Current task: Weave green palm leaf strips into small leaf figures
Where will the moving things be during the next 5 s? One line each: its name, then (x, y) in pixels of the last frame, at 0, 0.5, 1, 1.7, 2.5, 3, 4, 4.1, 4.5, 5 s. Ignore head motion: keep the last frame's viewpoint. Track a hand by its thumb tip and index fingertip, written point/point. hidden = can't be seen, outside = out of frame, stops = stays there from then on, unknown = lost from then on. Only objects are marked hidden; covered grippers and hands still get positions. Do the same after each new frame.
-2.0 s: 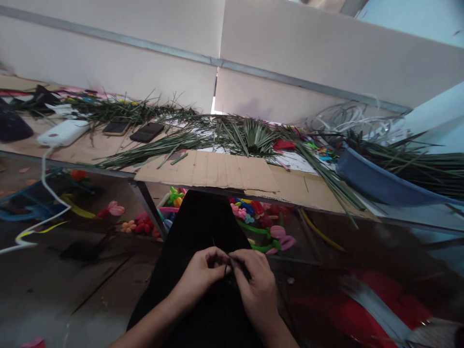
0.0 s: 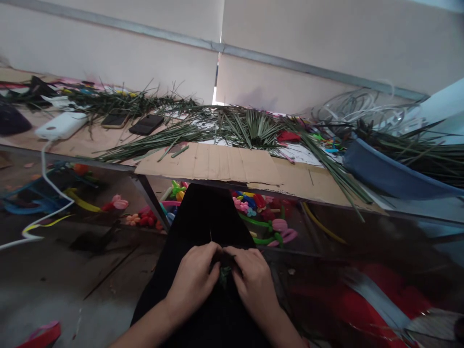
woven green palm leaf figure: (225, 270) (225, 268) (226, 268) (227, 270) (227, 267) (227, 265) (227, 267) (227, 267) (226, 264) (237, 258)
left hand: (213, 263)/(222, 261) (216, 261)/(224, 257) (217, 260)/(225, 264) (225, 260)/(225, 259) (223, 257)/(221, 258) (218, 259)/(222, 261) (218, 258)/(224, 259) (218, 257)/(224, 257) (219, 251)/(221, 255) (216, 248)/(217, 253)
right hand: (239, 263)/(222, 252) (237, 262)/(222, 251) (240, 259)/(226, 249) (238, 260)/(226, 253) (236, 267)/(232, 254) (234, 260)/(230, 252) (230, 260)/(229, 256) (232, 257)/(230, 259) (241, 260)/(236, 263) (254, 259)/(256, 265)

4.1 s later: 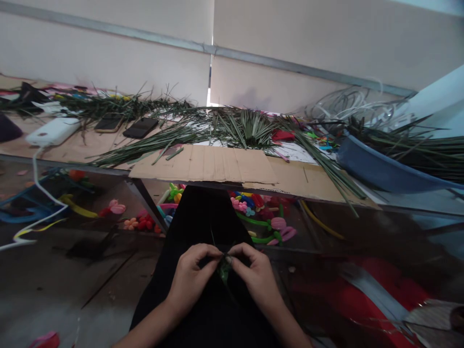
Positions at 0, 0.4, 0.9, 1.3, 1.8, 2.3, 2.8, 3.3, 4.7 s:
woven green palm leaf figure: (224, 268) (223, 265) (234, 258) (234, 256) (230, 262) (230, 261) (228, 261) (226, 269) (233, 261)
left hand: (215, 259)/(221, 259) (215, 253)/(218, 256) (212, 250)/(214, 254) (210, 246)/(211, 250) (212, 241)/(210, 248) (215, 246)/(212, 250) (215, 247)/(212, 249) (217, 245)/(212, 251) (229, 271)/(228, 268)
right hand: (229, 258)/(227, 260) (238, 260)/(233, 264) (251, 259)/(253, 265) (257, 264)/(262, 268) (244, 265)/(240, 265) (230, 272)/(232, 283) (230, 278)/(231, 291) (236, 280)/(236, 295) (240, 270)/(240, 282)

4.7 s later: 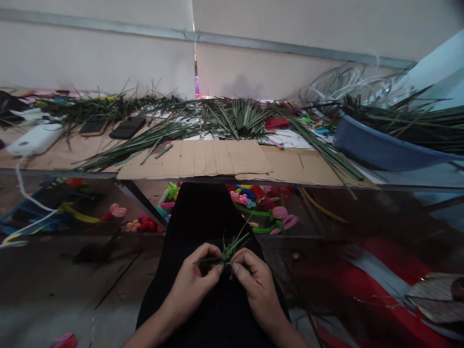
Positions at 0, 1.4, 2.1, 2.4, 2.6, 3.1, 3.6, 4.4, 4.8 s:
woven green palm leaf figure: (228, 255) (226, 262) (223, 263) (221, 266) (220, 269) (224, 268) (223, 269) (224, 264) (222, 260)
left hand: (224, 266)/(223, 263) (219, 258)/(219, 266) (219, 256)/(218, 268) (220, 258)/(216, 265) (218, 263)/(218, 265) (224, 261)/(220, 262) (222, 259)/(226, 257) (218, 262)/(219, 259) (217, 260)/(218, 258)
right hand: (235, 264)/(236, 276) (233, 265)/(237, 278) (228, 271)/(230, 280) (226, 273)/(227, 281) (225, 273)/(226, 281) (227, 259)/(227, 261) (230, 261)/(222, 262) (228, 257)/(224, 258) (227, 258)/(223, 259)

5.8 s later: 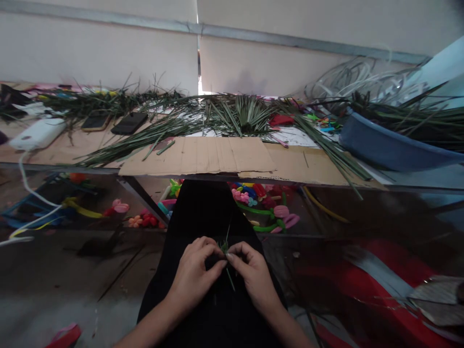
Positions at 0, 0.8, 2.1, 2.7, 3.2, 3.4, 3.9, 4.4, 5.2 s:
woven green palm leaf figure: (224, 253) (220, 256) (224, 258) (226, 256) (222, 258) (222, 260) stops
left hand: (221, 262)/(223, 261) (211, 247)/(207, 255) (224, 258)/(221, 256) (223, 254)/(220, 258) (221, 253)/(217, 255) (221, 252)/(217, 254) (221, 256)/(215, 255) (220, 258)/(218, 258) (217, 254)/(225, 257)
right hand: (227, 255)/(228, 259) (232, 255)/(229, 258) (231, 258)/(231, 256) (233, 245)/(231, 236) (230, 255)/(226, 260) (231, 255)/(228, 261) (228, 263)/(225, 269) (227, 259)/(224, 258) (229, 259)/(228, 264)

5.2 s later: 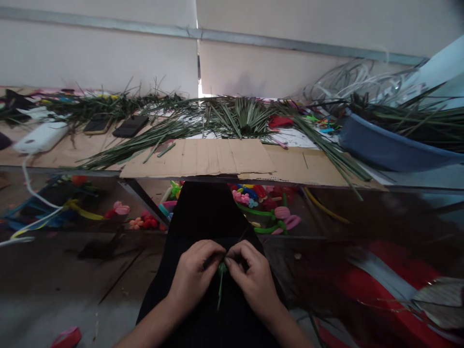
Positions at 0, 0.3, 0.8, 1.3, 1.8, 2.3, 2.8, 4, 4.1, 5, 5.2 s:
woven green palm leaf figure: (223, 265) (223, 263) (225, 262) (225, 263) (230, 257) (231, 244) (231, 242) (242, 211) (245, 212) (249, 219) (251, 225)
left hand: (218, 256)/(226, 258) (216, 253)/(223, 257) (217, 254)/(223, 256) (218, 254)/(223, 256) (217, 253)/(220, 258) (214, 254)/(217, 260) (214, 249)/(212, 256) (243, 216)/(239, 218) (243, 217)/(237, 219) (249, 227)/(244, 226) (253, 232)/(250, 227)
right hand: (230, 260)/(229, 265) (229, 256)/(222, 251) (234, 250)/(229, 251) (228, 252)/(226, 255) (236, 244)/(234, 250) (242, 239)/(239, 245) (241, 237)/(240, 243) (267, 204)/(262, 194) (261, 207)/(256, 198) (249, 204)/(250, 207) (242, 210)/(246, 216)

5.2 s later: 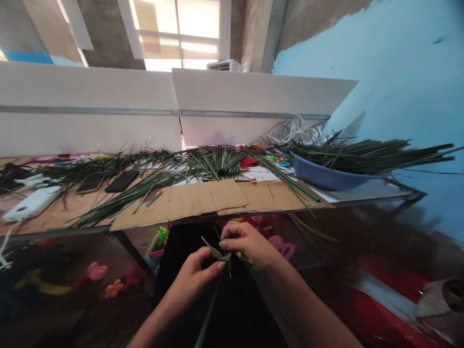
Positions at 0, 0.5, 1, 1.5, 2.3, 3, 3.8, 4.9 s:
woven green palm leaf figure: (228, 257) (219, 245) (219, 248) (213, 241) (216, 243) (213, 241) (217, 222) (204, 171)
left hand: (228, 262)/(229, 259) (220, 250)/(221, 242) (220, 253)/(218, 247) (212, 244)/(214, 237) (214, 247)/(214, 241) (212, 242)/(214, 237) (197, 217)/(199, 210) (205, 164)/(205, 166)
right hand: (220, 245)/(223, 249) (227, 230)/(222, 229) (224, 233)/(226, 239) (219, 248)/(220, 246) (222, 237)/(221, 238) (217, 239)/(219, 238) (224, 219)/(221, 221) (208, 172)/(208, 174)

